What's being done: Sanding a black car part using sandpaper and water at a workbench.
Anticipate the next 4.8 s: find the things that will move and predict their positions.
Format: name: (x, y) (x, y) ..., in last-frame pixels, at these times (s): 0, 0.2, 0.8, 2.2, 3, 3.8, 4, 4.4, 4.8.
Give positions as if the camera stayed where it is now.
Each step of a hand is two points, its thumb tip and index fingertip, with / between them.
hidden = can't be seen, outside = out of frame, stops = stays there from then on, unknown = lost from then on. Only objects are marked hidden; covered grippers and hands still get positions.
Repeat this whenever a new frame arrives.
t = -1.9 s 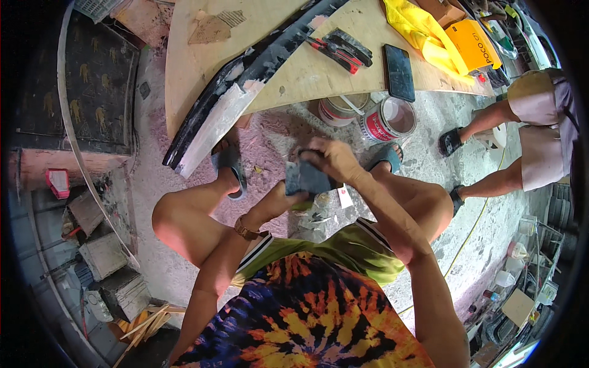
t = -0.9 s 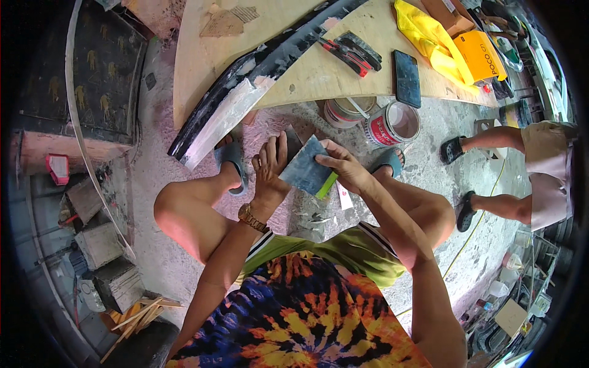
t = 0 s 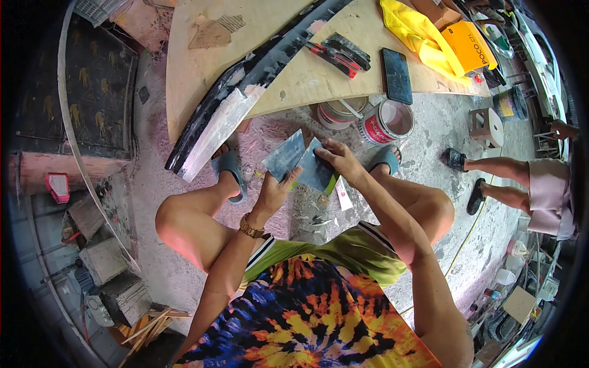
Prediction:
metal putty scraper with green grip: (283, 158) (284, 162) (291, 173) (285, 189) (282, 182) (289, 178) (282, 172) (289, 181) (287, 179)
metal putty scraper with green grip: (318, 167) (318, 159) (323, 159) (329, 157) (330, 177) (318, 164) (332, 181) (327, 153) (324, 172)
left hand: (297, 169)/(296, 158) (298, 169)/(295, 156) (305, 180)/(304, 171) (286, 186)/(281, 187) (285, 180)/(286, 184) (288, 184)/(291, 170) (273, 181)/(281, 162) (276, 186)/(288, 168) (271, 186)/(284, 169)
right hand: (317, 151)/(316, 148) (322, 140)/(322, 143) (317, 144)/(321, 141) (340, 164)/(337, 153) (337, 173)/(335, 163) (329, 160)/(331, 142) (337, 185)/(335, 174) (335, 162)/(332, 153) (338, 182)/(334, 175)

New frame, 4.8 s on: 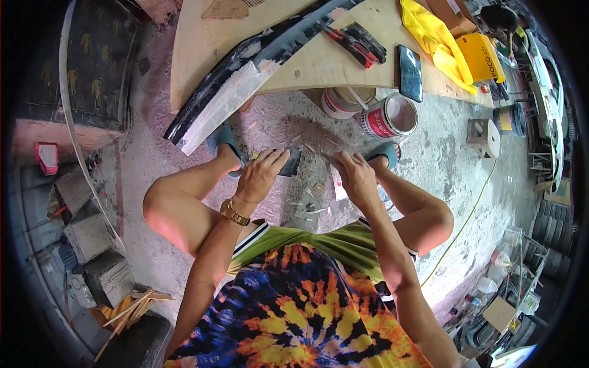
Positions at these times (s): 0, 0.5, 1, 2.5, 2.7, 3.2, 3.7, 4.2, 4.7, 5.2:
metal putty scraper with green grip: (289, 162) (272, 161) (295, 168) (308, 166) (342, 151) (374, 137) (302, 148) (278, 146) (274, 140) (294, 150)
metal putty scraper with green grip: (328, 158) (375, 152) (411, 116) (403, 122) (420, 129) (407, 154) (326, 155) (333, 146) (326, 171) (329, 157)
left hand: (271, 168)/(287, 151) (267, 171)/(264, 157) (291, 164)/(289, 152) (301, 157)/(302, 154) (339, 144)/(340, 141) (367, 125)/(376, 131) (297, 142)/(302, 138) (265, 139)/(275, 141) (265, 135)/(269, 140) (284, 147)/(288, 142)
right hand: (341, 169)/(338, 162) (381, 153)/(385, 151) (417, 116)/(420, 114) (406, 121)/(408, 116) (423, 131)/(427, 125) (415, 162)/(417, 151) (338, 170)/(326, 154) (349, 157)/(335, 138) (336, 181)/(316, 169) (337, 172)/(326, 152)

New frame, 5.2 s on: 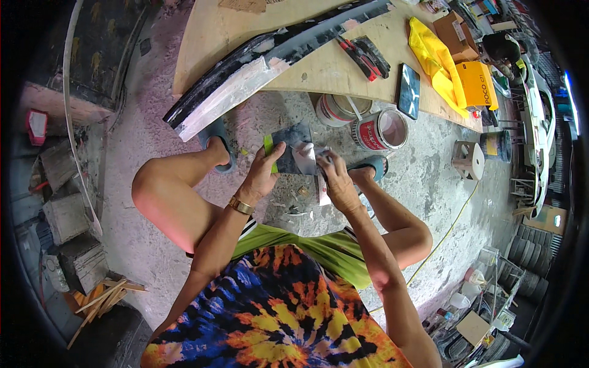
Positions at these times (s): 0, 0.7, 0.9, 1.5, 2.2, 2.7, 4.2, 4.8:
metal putty scraper with green grip: (291, 151) (307, 175) (314, 170) (289, 153) (289, 153) (289, 153) (294, 158) (298, 168)
metal putty scraper with green grip: (323, 162) (321, 149) (323, 137) (299, 128) (296, 122) (293, 122) (301, 127) (321, 144)
small white and pink hardener tube: (323, 191) (323, 191) (323, 191) (322, 171) (333, 170) (316, 154) hidden (332, 192)
left hand: (283, 146)/(286, 142) (303, 164)/(307, 160) (302, 158)/(306, 156) (286, 148)/(288, 150) (286, 145)/(289, 149) (287, 146)/(283, 156) (290, 148)/(294, 152) (295, 159)/(297, 159)
right hand: (328, 177)/(321, 156) (349, 149)/(329, 145) (328, 172)/(331, 171) (317, 179)/(324, 173) (332, 161)/(327, 152) (321, 157)/(323, 150) (325, 177)/(325, 173) (328, 143)/(321, 139)

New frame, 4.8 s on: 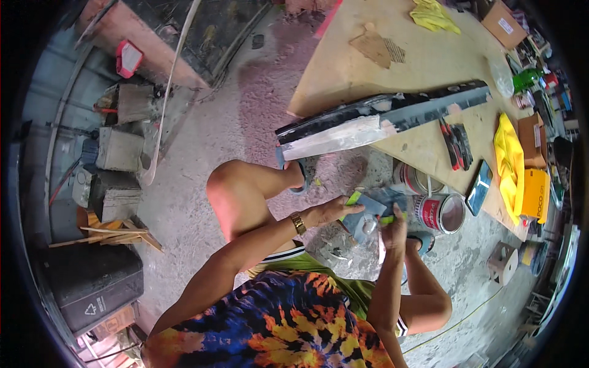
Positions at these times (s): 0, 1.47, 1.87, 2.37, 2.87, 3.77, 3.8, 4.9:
metal putty scraper with green grip: (363, 218) (337, 185) (332, 186) (335, 187) (332, 180) (335, 188) (336, 191) (337, 184)
metal putty scraper with green grip: (388, 203) (364, 213) (350, 226) (369, 210) (353, 198) (366, 212) (364, 209) (361, 207)
left hand: (364, 210)/(364, 209) (333, 185)/(336, 181) (325, 175)/(328, 183) (330, 181)/(330, 184) (322, 172)/(328, 174) (329, 184)/(328, 186) (330, 182)/(330, 188) (329, 175)/(332, 179)
right hand: (395, 205)/(390, 198) (374, 226)/(367, 203) (365, 235)/(346, 216) (373, 222)/(365, 199) (362, 223)/(351, 197) (370, 222)/(361, 201) (372, 220)/(363, 199) (372, 228)/(357, 201)

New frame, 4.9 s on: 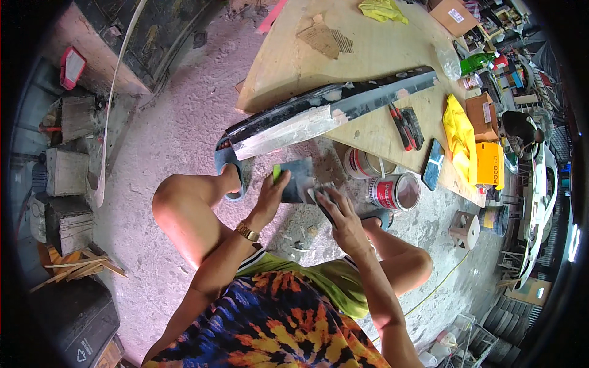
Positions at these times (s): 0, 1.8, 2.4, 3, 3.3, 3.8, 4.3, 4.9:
metal putty scraper with green grip: (295, 180) (299, 177) (305, 180) (299, 172) (307, 181) (303, 176) (317, 192) (307, 182)
metal putty scraper with green grip: (323, 201) (330, 209) (323, 198) (328, 215) (333, 210) (331, 216) (335, 196) (334, 207)
left hand: (287, 172)/(290, 176) (291, 176)/(290, 175) (293, 170)/(297, 176) (292, 165)/(294, 173) (301, 173)/(304, 175) (299, 169)/(299, 177) (310, 179)/(310, 184) (298, 173)/(301, 178)
right hand: (337, 219)/(319, 195) (341, 216)/(330, 197) (333, 217)/(318, 195) (341, 224)/(324, 206) (343, 218)/(332, 200) (343, 226)/(325, 207) (346, 207)/(331, 187) (344, 216)/(335, 196)

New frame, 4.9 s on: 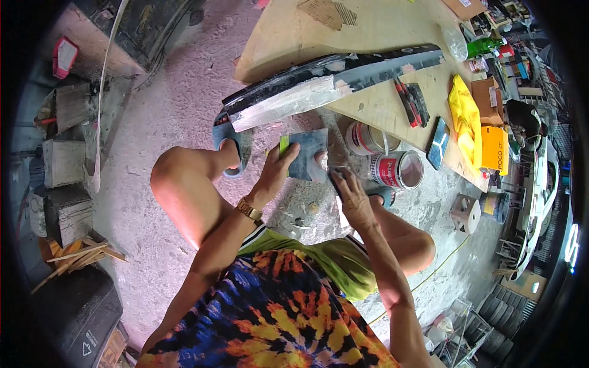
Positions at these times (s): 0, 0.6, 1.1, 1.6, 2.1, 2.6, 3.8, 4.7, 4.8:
metal putty scraper with green grip: (306, 155) (302, 154) (322, 167) (306, 154) (300, 150) (308, 157) (300, 148) stops
metal putty scraper with green grip: (335, 182) (331, 184) (338, 171) (335, 173) (332, 191) (345, 169) (328, 194) (319, 181) (319, 178)
left hand: (297, 146)/(300, 152) (292, 143)/(297, 148) (313, 157)/(313, 160) (297, 144)/(301, 151) (293, 141)/(295, 150) (302, 148)/(303, 154) (293, 139)/(295, 145) (286, 140)/(291, 147) (288, 138)/(296, 143)
right hand: (345, 192)/(335, 170) (337, 209)/(321, 183) (350, 182)/(337, 163) (342, 190)/(329, 168) (346, 200)/(326, 182) (353, 182)/(340, 160) (345, 201)/(325, 183) (330, 200)/(313, 179) (328, 194)/(311, 174)

